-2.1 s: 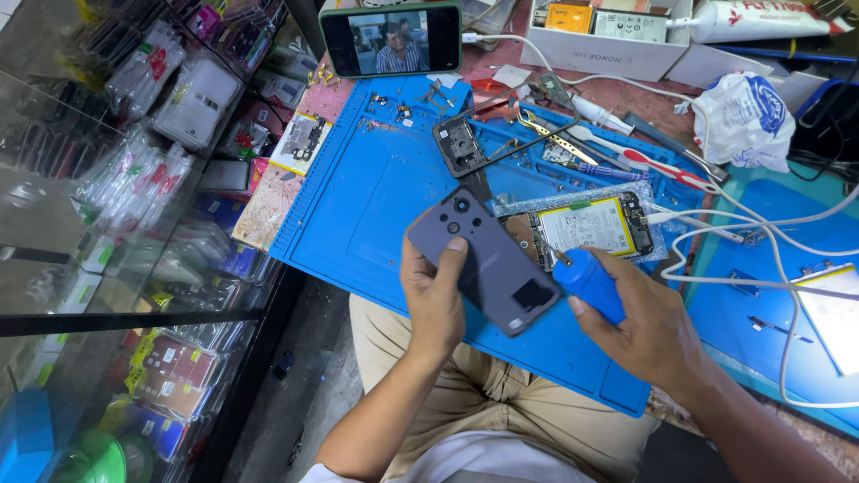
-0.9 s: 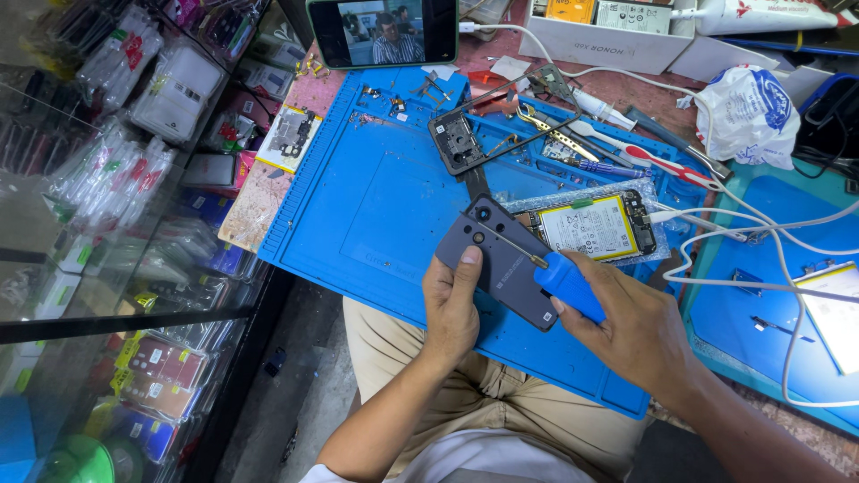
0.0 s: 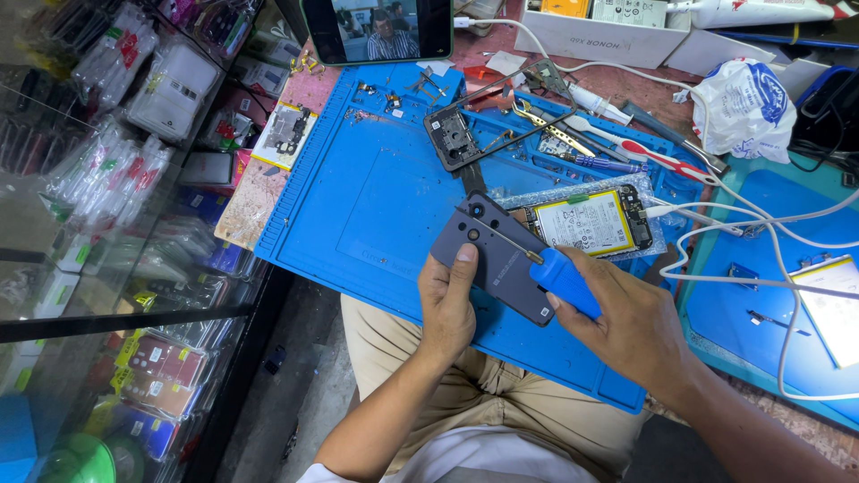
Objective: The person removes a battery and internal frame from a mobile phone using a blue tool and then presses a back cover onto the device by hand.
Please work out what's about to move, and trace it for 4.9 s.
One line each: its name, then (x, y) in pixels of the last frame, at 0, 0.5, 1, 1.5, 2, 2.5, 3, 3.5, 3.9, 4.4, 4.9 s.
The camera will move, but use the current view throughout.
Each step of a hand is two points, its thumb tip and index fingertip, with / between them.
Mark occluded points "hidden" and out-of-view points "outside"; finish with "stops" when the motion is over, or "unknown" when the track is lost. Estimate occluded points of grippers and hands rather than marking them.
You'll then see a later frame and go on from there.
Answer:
dark purple phone back cover: (498, 259) (502, 259) (496, 260) (493, 259) (495, 264) (494, 227) (526, 229) (523, 228) (520, 225) (516, 222) (514, 221)
blue rotary tool with metal rod: (565, 282) (570, 280) (570, 280) (568, 281) (576, 270) (611, 267) (564, 286) (559, 282) (554, 284) stops
left hand: (466, 251)/(478, 231) (470, 253)/(476, 222) (463, 251)/(470, 222) (460, 250)/(469, 226) (462, 257)/(463, 224) (453, 247)/(432, 220) (478, 245)/(477, 205) (477, 242)/(476, 202) (474, 242)/(471, 200) stops
right hand: (553, 302)/(564, 244) (557, 300)/(569, 244) (556, 301)/(569, 244) (556, 301)/(569, 244) (560, 290)/(576, 241) (590, 285)/(611, 234) (551, 307)/(559, 250) (546, 305)/(555, 246) (542, 304)/(551, 244) stops

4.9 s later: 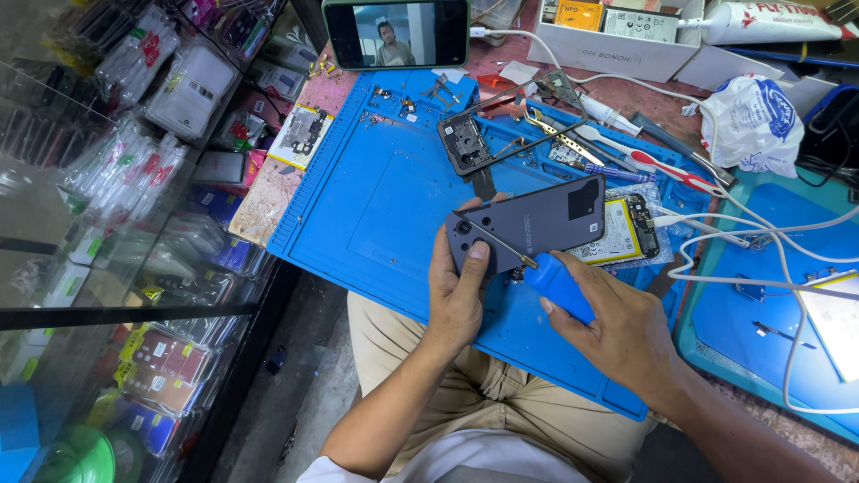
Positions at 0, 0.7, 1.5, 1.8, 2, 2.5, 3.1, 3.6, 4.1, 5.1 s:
dark purple phone back cover: (526, 225) (523, 222) (517, 222) (504, 219) (512, 215) (526, 214) (515, 216) stops
left hand: (482, 243)/(480, 203) (478, 244)/(471, 205) (474, 246)/(466, 205) (455, 245)/(450, 204) (459, 240)/(455, 200) (469, 236)/(462, 197) (470, 239)/(461, 200) (467, 240)/(459, 202) (464, 242)/(454, 202) (464, 246)/(454, 207)

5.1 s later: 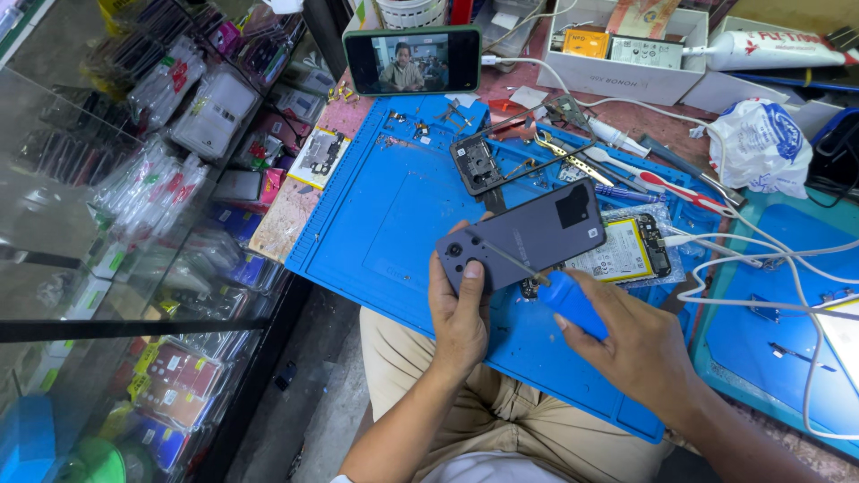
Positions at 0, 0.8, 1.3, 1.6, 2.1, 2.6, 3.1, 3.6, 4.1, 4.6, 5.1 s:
dark purple phone back cover: (523, 237) (520, 235) (519, 234) (517, 236) (512, 234) (510, 238) (588, 280) stops
blue rotary tool with metal rod: (572, 303) (578, 297) (581, 296) (580, 294) (583, 293) (598, 288) (581, 326) (570, 333) (555, 347) (551, 339) (575, 336)
left hand: (474, 265)/(464, 227) (472, 265)/(461, 227) (471, 265)/(459, 228) (471, 265)/(457, 226) (468, 266)/(453, 228) (468, 270)/(445, 231) (496, 288)/(486, 278) (464, 292)/(461, 288) (439, 295)/(439, 290) (424, 286)/(427, 280) (247, 287)/(257, 287)
right hand: (562, 322)/(573, 269) (565, 313)/(577, 263) (567, 315)/(579, 264) (567, 313)/(579, 262) (568, 311)/(579, 262) (580, 305)/(597, 255) (571, 344)/(581, 286) (563, 355)/(568, 296) (550, 376)/(545, 318) (545, 366)/(551, 306) (564, 356)/(569, 301)

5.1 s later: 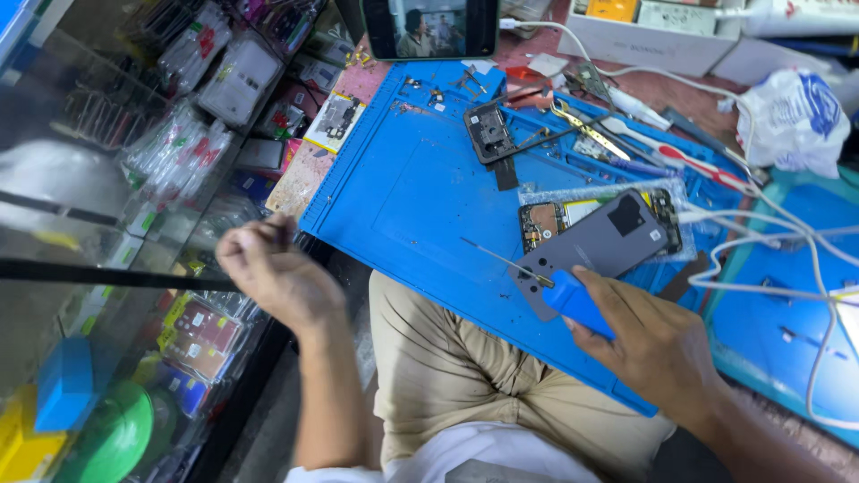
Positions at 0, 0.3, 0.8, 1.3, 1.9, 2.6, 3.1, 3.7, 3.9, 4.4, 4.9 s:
dark purple phone back cover: (593, 250) (593, 250) (586, 247) (520, 191) (530, 198) (530, 197) (529, 198) stops
blue rotary tool with metal rod: (577, 303) (592, 293) (713, 230) (625, 239) (592, 255) (594, 250) (597, 249) (607, 242) stops
left hand: (256, 235)/(266, 236) (251, 257)/(234, 257) (571, 299)/(543, 214) (494, 208)/(500, 185) (495, 213)/(501, 192) (494, 214)/(502, 196) stops
right hand: (565, 323)/(573, 268) (584, 309)/(598, 252) (693, 245)/(721, 196) (610, 258)/(635, 199) (581, 275)/(588, 219) (583, 269)/(595, 214) (584, 268)/(597, 211) (590, 261)/(607, 208) stops

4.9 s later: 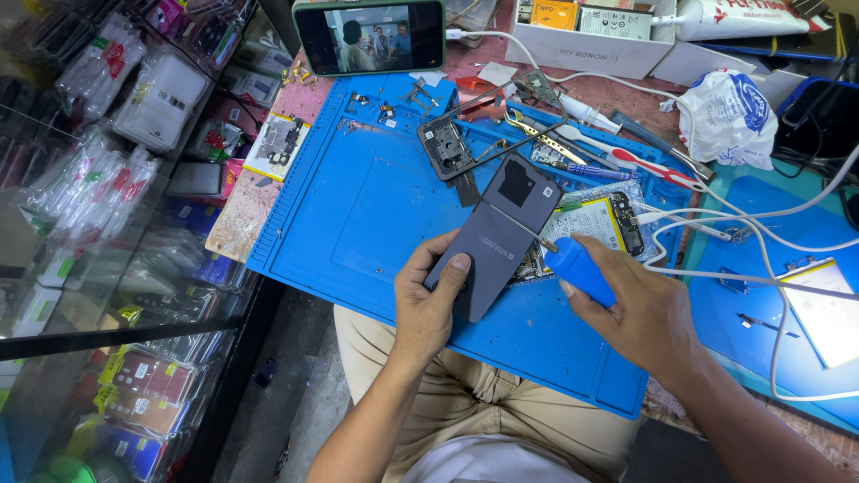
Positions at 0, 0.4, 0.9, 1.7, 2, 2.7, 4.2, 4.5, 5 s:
dark purple phone back cover: (494, 236) (495, 234) (503, 238) (484, 246) (489, 247) (491, 247) (471, 263) (471, 262) (475, 271)
blue rotary tool with metal rod: (580, 271) (575, 277) (571, 288) (572, 289) (571, 285) (572, 281) (569, 289) stops
left hand: (462, 257)/(466, 235) (463, 259)/(465, 235) (468, 277)/(473, 219) (429, 255)/(475, 204) (433, 253)/(478, 203) (436, 252)/(478, 204) (433, 265)/(497, 236) (427, 238)/(495, 228) (440, 246)/(489, 211)
right hand: (563, 291)/(575, 237) (562, 297)/(570, 242) (562, 307)/(565, 254) (560, 307)/(566, 253) (560, 306)/(565, 250) (560, 301)/(569, 245) (560, 313)/(562, 245) (553, 309)/(558, 242) (555, 302)/(561, 251)

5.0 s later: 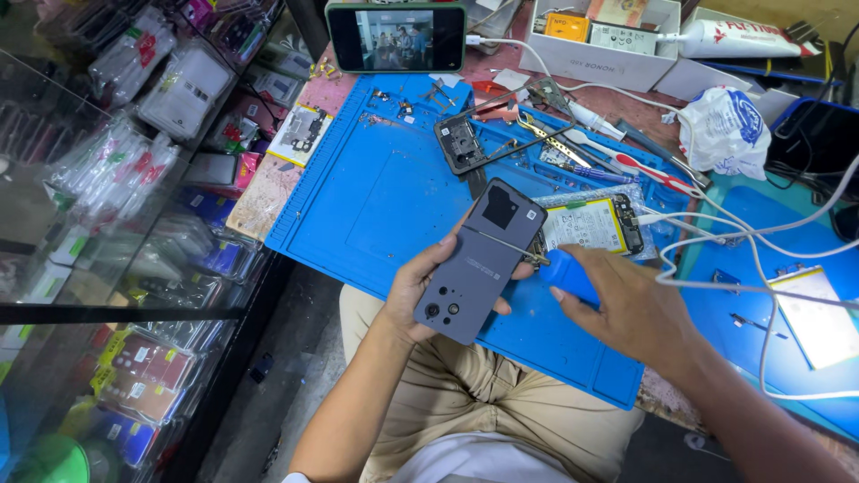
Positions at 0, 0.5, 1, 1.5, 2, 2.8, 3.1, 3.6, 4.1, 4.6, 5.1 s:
dark purple phone back cover: (482, 260) (492, 266) stops
left hand: (450, 234)/(497, 205) (459, 241)/(507, 209) (460, 248)/(508, 213) (463, 248)/(507, 211) (461, 246)/(503, 215) (462, 248)/(503, 218) (463, 248)/(504, 218) (465, 248)/(506, 219) stops
right hand: (557, 294)/(565, 246) (564, 305)/(569, 244) (568, 298)/(578, 248) (563, 303)/(571, 252) (563, 304)/(568, 247) (570, 309)/(571, 247) (568, 306)/(572, 245) (572, 303)/(577, 240) (571, 300)/(576, 239) stops

